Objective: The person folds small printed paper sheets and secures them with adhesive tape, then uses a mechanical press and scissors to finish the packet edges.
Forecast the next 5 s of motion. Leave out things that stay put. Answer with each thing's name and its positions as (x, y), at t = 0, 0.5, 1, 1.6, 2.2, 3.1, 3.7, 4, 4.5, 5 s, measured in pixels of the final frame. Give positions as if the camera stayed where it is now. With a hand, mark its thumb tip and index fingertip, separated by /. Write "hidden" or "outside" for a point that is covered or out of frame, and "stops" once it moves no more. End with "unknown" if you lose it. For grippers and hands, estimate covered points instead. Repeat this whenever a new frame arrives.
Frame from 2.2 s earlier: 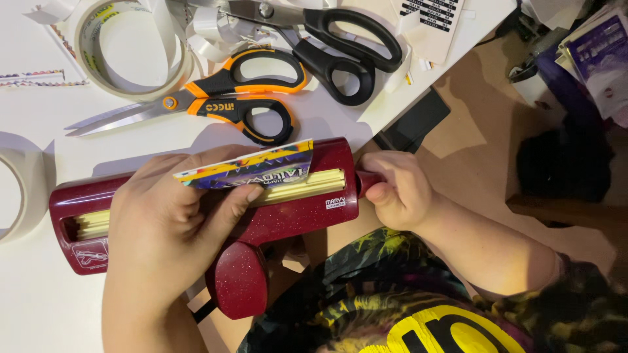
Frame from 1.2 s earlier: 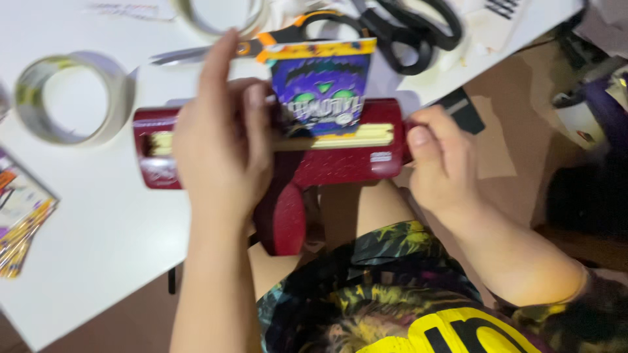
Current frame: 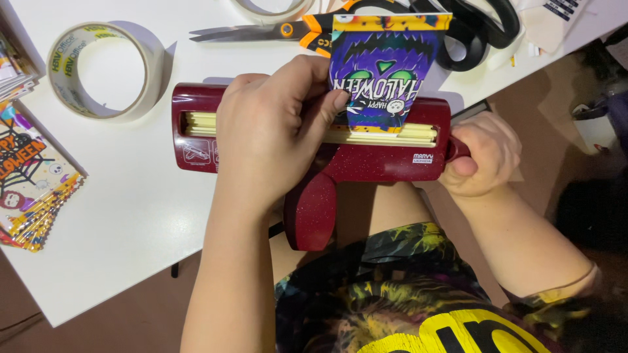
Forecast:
purple Halloween paper packet: (383, 73) (393, 74) (399, 81) (395, 85) (396, 81) (393, 86) (374, 76) (389, 74) (389, 91) (383, 87)
left hand: (339, 94)/(328, 80) (340, 92)/(333, 81) (343, 98)/(335, 87) (349, 110)/(325, 101) (346, 112)/(327, 99) (356, 106)/(332, 99) (361, 113)/(309, 96) (337, 99)/(325, 47) (318, 86)/(323, 36) (315, 84)/(323, 36)
right hand: (461, 174)/(453, 133) (415, 121)/(424, 101) (406, 116)/(410, 106) (408, 116)/(411, 102) (451, 132)/(443, 97) (477, 146)/(447, 163) (470, 127)/(455, 157) (470, 124)/(438, 148) (473, 112)/(439, 142) (465, 106)/(431, 121)

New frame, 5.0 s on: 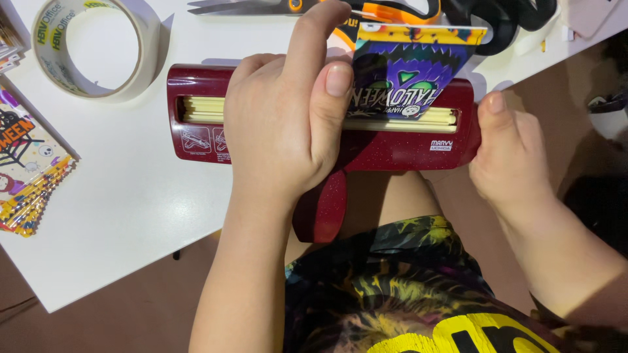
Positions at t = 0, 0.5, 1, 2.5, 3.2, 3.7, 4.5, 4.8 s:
purple Halloween paper packet: (410, 73) (413, 71) (422, 73) (402, 67) (407, 72) (411, 72) (391, 70) (390, 65)
dark red paper crimper press: (322, 125) (324, 126) (320, 129) (318, 124) (317, 125) (318, 126) (314, 120) (310, 119)
left hand: (334, 67)/(342, 12) (334, 69)/(342, 21) (349, 69)/(353, 34) (343, 59)/(343, 35) (341, 61)/(342, 44) (345, 61)/(349, 51) (343, 59)/(336, 56) (358, 68)/(331, 60)
right hand: (492, 97)/(450, 112) (507, 120)/(479, 142) (504, 126)/(465, 140) (483, 84)/(437, 123) (497, 108)/(480, 141) (503, 125)/(472, 127) (478, 75)/(442, 110) (483, 76)/(484, 127)

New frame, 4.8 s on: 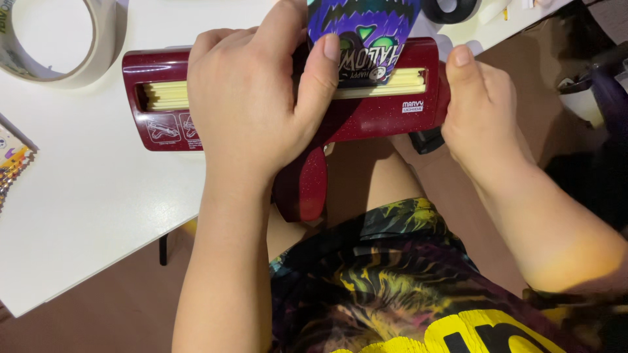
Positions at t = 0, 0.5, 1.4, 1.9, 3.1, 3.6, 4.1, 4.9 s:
purple Halloween paper packet: (363, 35) (373, 36) (361, 41) (362, 42) outside outside (267, 111) (367, 86)
dark red paper crimper press: (285, 102) (290, 111) (290, 109) (293, 114) (309, 102) (305, 71) (297, 46) (297, 46)
black-handled pinking shears: (449, 8) (449, 8) (449, 8) (449, 8) (449, 8) (449, 8) (449, 8) outside
left hand: (329, 38)/(301, 35) (371, 74)/(310, 38) (367, 73)/(287, 72) (358, 73)/(291, 72) outside (147, 15)/outside (308, 151)/(279, 100) (410, 86)/(384, 36)
right hand: (459, 49)/(462, 104) (476, 97)/(454, 113) (462, 63)/(413, 101) (478, 88)/(451, 120) (324, 213)/(320, 205) (316, 154)/(330, 194) (419, 171)/(412, 167) outside

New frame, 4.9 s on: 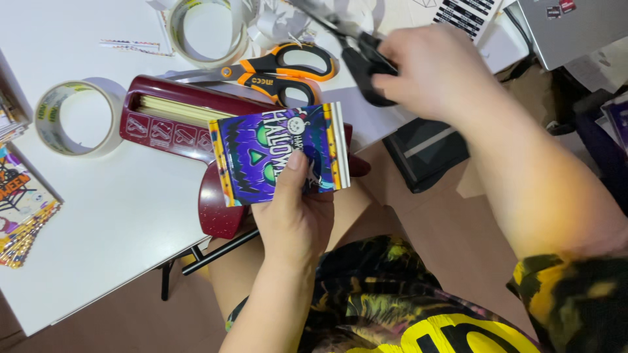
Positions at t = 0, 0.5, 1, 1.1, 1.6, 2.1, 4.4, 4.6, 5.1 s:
purple Halloween paper packet: (280, 154) (314, 158) (376, 210) (364, 204) (353, 181) (350, 191) (350, 187) (334, 190) (307, 219)
black-handled pinking shears: (361, 44) (442, 108) (499, 147) (500, 159) (420, 257) (415, 253) (409, 249) (400, 252) (369, 273)
left hand: (301, 155)/(295, 121) (302, 160)/(306, 134) (388, 241)/(393, 156) (372, 238)/(405, 173) (374, 185)/(351, 156) (390, 194)/(367, 166) (379, 185)/(364, 169) (364, 186)/(350, 168) (333, 220)/(320, 196)
right hand: (381, 81)/(393, 71) (416, 185)/(415, 157) (529, 277)/(396, 152) (384, 238)/(518, 268) (327, 299)/(297, 251) outside/(377, 228) (425, 342)/(386, 212) (421, 344)/(375, 220) (385, 350)/(347, 237)

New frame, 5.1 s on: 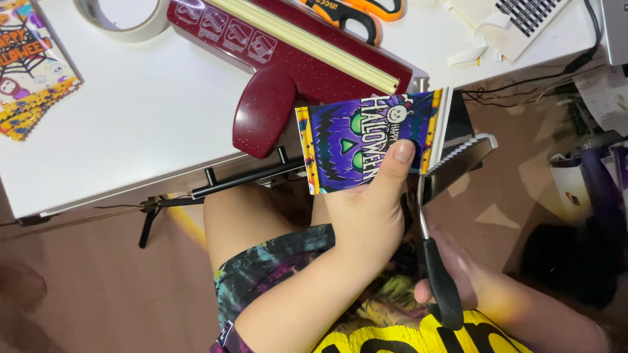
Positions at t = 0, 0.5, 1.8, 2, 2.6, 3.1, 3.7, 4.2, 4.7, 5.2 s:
purple Halloween paper packet: (371, 140) (310, 173) outside outside (160, 46) (89, 117) (74, 182) (85, 191) (82, 204) (85, 211)
black-handled pinking shears: (422, 211) (385, 230) (367, 80) outside (259, 11) (286, 204) (291, 221) (291, 230) (294, 237) (300, 237)
left hand: (404, 142)/(390, 119) (337, 177)/(321, 147) outside outside (134, 101)/(126, 81) (20, 144)/(28, 103) outside/(5, 157) (13, 218)/(15, 166) (7, 231)/(14, 175) (11, 234)/(12, 178)
right hand: (421, 292)/(386, 186) (375, 311)/(357, 224) (342, 172)/(355, 154) (417, 102)/(348, 76) (402, 73)/(261, 139) (331, 329)/(290, 230) outside/(290, 240) outside/(290, 254) outside/(285, 248) outside/(290, 243)

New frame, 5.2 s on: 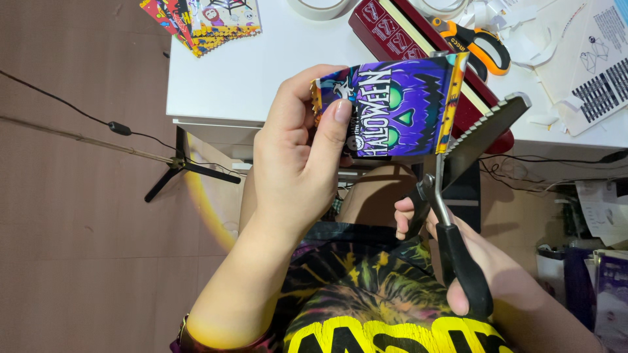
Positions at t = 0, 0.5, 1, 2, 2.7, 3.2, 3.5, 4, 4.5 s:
purple Halloween paper packet: (390, 108) (387, 115) (389, 122) (385, 126) (386, 125) (388, 121) (394, 116) (466, 68) (469, 33)
black-handled pinking shears: (437, 196) (432, 199) (429, 201) (426, 202) (426, 199) (427, 194) (432, 190) (470, 161) (557, 96)
left hand: (341, 105)/(339, 74) (337, 115)/(336, 82) (340, 122)/(339, 89) (333, 126)/(333, 92) (336, 124)/(336, 93) (341, 120)/(342, 89) (349, 115)/(350, 84) (422, 62)/(422, 32) (434, 26)/(430, 7)
right hand: (466, 306)/(399, 207) (457, 306)/(395, 216) (456, 308)/(385, 209) (427, 280)/(397, 223) (418, 270)/(401, 229) (409, 264)/(404, 231) (410, 258)/(412, 227) (436, 224)/(443, 207) (508, 160)/(515, 157)

